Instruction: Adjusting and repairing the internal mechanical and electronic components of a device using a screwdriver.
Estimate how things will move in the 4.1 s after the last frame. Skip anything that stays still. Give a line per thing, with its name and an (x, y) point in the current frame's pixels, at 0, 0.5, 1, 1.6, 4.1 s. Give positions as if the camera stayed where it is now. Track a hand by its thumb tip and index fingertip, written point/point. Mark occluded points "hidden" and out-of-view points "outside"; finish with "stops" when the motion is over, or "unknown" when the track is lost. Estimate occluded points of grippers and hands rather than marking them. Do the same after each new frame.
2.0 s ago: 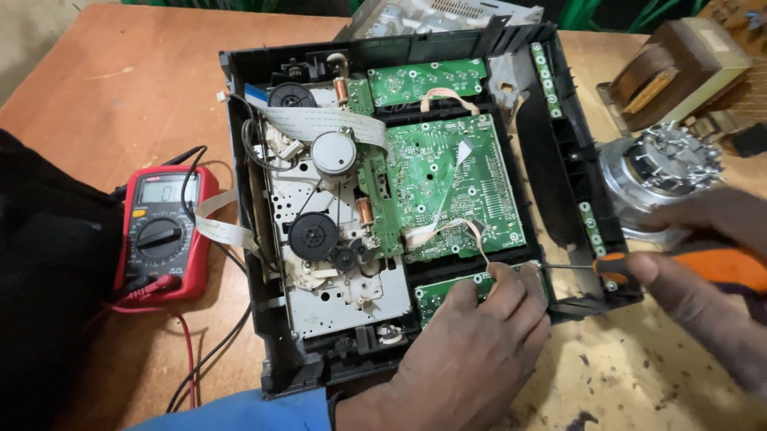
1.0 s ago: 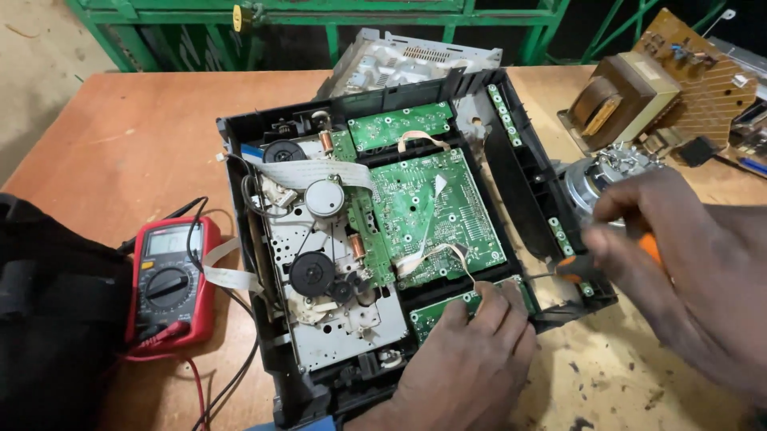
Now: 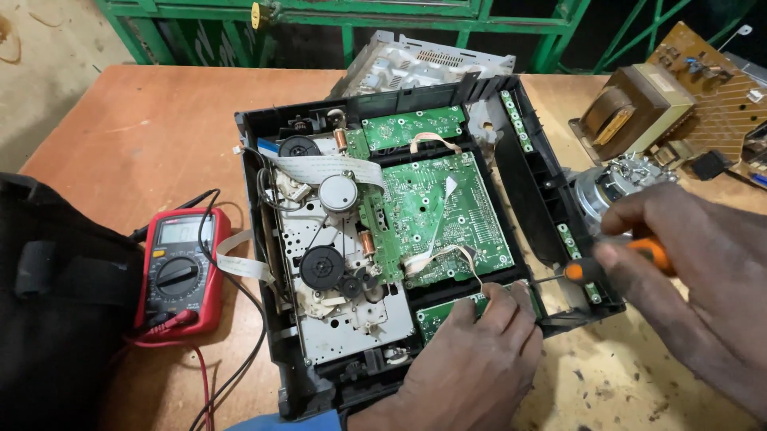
orange and black screwdriver: (594, 268) (595, 283) (604, 268) (598, 271) (612, 265)
black device chassis with green circuit boards: (415, 239) (423, 240) (422, 241) (421, 236) (422, 219)
left hand: (526, 351)/(525, 310) (521, 332)/(523, 310) (531, 347)/(531, 306) (531, 355)/(532, 309) (529, 341)/(527, 307)
right hand: (610, 255)/(613, 237) (602, 261)/(610, 262) (626, 273)/(623, 238) (613, 243)/(619, 244) (629, 229)/(647, 258)

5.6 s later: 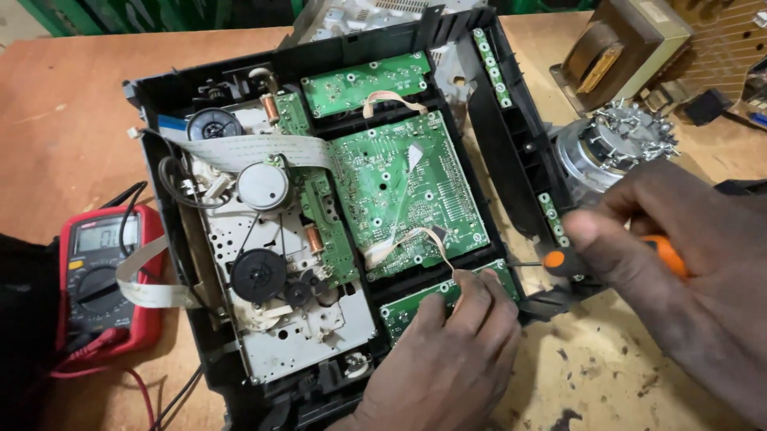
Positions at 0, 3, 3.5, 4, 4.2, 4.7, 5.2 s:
orange and black screwdriver: (575, 260) hidden hidden (615, 269) (616, 278) (601, 240) (588, 240)
black device chassis with green circuit boards: (366, 215) (360, 195) (361, 198) (357, 204) (354, 211) stops
left hand: (508, 345)/(503, 297) (505, 319)/(500, 292) (507, 321)/(502, 291) (504, 322)/(504, 280) (507, 344)/(507, 287) (494, 330)/(502, 283) (498, 332)/(501, 288)

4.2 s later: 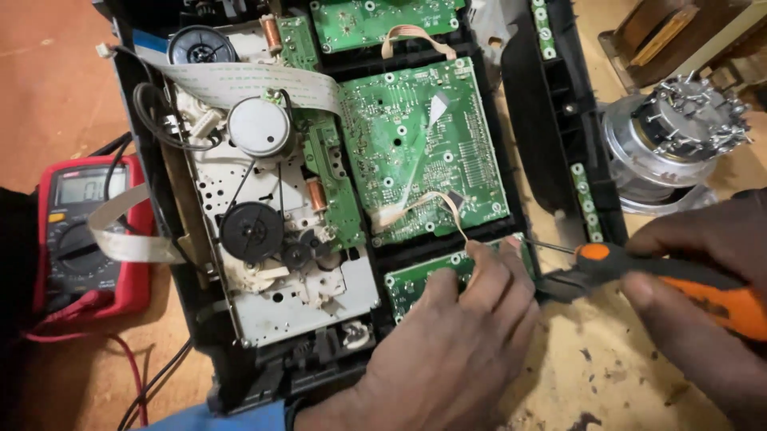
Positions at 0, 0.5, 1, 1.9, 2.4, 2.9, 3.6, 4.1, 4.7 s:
orange and black screwdriver: (653, 275) (655, 236) (639, 234) (657, 232) outside outside (718, 114) (669, 116) outside
black device chassis with green circuit boards: (366, 177) (373, 178) (371, 179) (375, 173) (376, 161) (414, 147) (431, 144) (396, 150) (382, 146)
left hand: (520, 335)/(525, 273) (509, 320)/(521, 269) (513, 322)/(520, 275) (510, 320)/(520, 275) (499, 308)/(501, 270) (543, 279)/(520, 260) (702, 333)/(686, 327) (622, 336)/(643, 297) (633, 310)/(631, 215)
right hand: (624, 283)/(625, 259) (667, 255)/(694, 166) (661, 224)/(680, 160) (620, 224)/(661, 187) outside (745, 130)/(760, 83) (700, 124)/(692, 127) (641, 116)/(679, 99) (752, 85)/(763, 83)

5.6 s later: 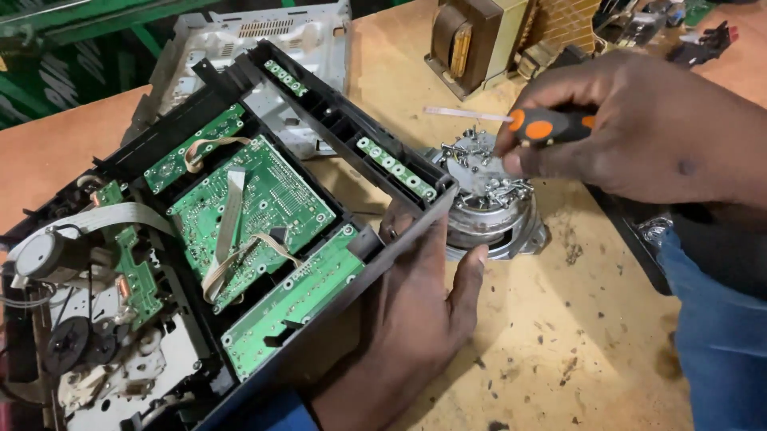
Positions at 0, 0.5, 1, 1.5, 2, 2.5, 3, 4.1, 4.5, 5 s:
orange and black screwdriver: (537, 125) (532, 178) (559, 168) (566, 172) (565, 171) (568, 182) (565, 181) (574, 193) (584, 168) (551, 193)
left hand: (479, 256)/(443, 192) (502, 251)/(461, 177) (497, 248)/(462, 175) (495, 247)/(463, 179) (496, 251)/(463, 179) (495, 246)/(465, 178) (494, 248)/(470, 185) (492, 244)/(467, 176) (507, 256)/(494, 167) (477, 253)/(497, 240)
right hand: (505, 169)/(497, 150) (529, 230)/(493, 180) (545, 217)/(524, 176) (557, 208)/(534, 177) (545, 207)/(567, 178) (553, 212)/(570, 206) (549, 213)/(546, 182) (567, 219)/(532, 203) (549, 205)/(552, 211) (518, 234)/(501, 233)

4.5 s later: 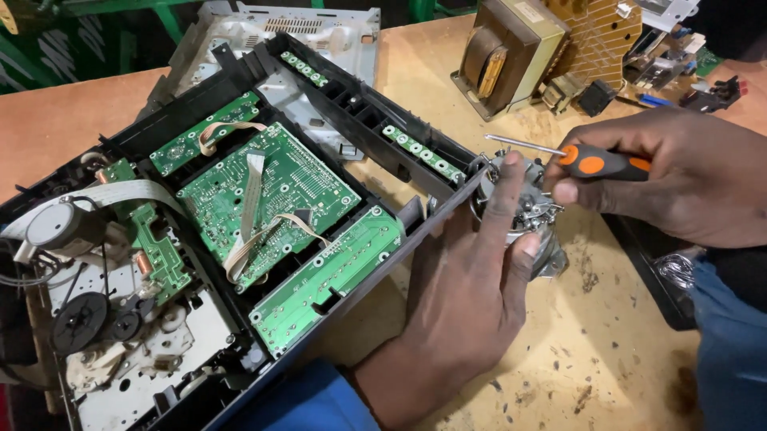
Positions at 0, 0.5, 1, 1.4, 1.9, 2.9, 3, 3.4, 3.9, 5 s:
orange and black screwdriver: (587, 162) (559, 184) (567, 176) (551, 186) (572, 163) (581, 180) (579, 179) (581, 170) (568, 188) (420, 215)
black device chassis with green circuit boards: (240, 230) (235, 231) (237, 230) (237, 231) (255, 225) (251, 226) (248, 227) (241, 228) (240, 230) (140, 265)
left hand: (531, 234)/(513, 155) (511, 227)/(520, 220) (506, 226)/(516, 220) (507, 226)/(517, 221) (527, 235)/(511, 183) (522, 234)/(510, 188) (517, 234)/(506, 187) (527, 232)/(530, 198) (516, 234)/(529, 233) outside/(325, 422)
right hand: (556, 195)/(556, 203) (529, 221)/(510, 223) (532, 213)/(521, 226) (516, 225)/(521, 237) (534, 200)/(561, 206) (573, 211)/(561, 197) (569, 210)/(566, 213) (550, 206)/(569, 235) (555, 219)/(531, 228) (398, 267)/(413, 275)

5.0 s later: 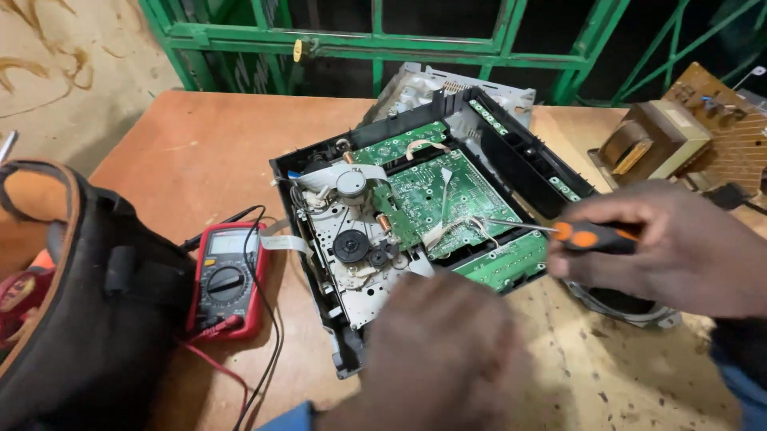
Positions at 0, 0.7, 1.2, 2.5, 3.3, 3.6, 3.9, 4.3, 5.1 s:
orange and black screwdriver: (580, 236) (483, 287) (477, 294) (620, 339) (590, 327) (552, 302) (530, 285) (535, 316) (552, 296)
left hand: (544, 351)/(516, 338) (475, 351)/(461, 332) (479, 366)/(461, 329) (482, 379)/(487, 308) (483, 368)/(480, 308) (475, 372)/(475, 311) (469, 376)/(478, 307) (469, 375)/(477, 310) (477, 337)/(477, 300)
right hand: (554, 268)/(559, 277) (474, 327)/(513, 319) (481, 330)/(504, 326) (592, 341)/(602, 340) (577, 367)/(563, 332) (504, 327)/(519, 275) (484, 305)/(512, 273) (514, 311)/(513, 280) (541, 309)/(558, 287)

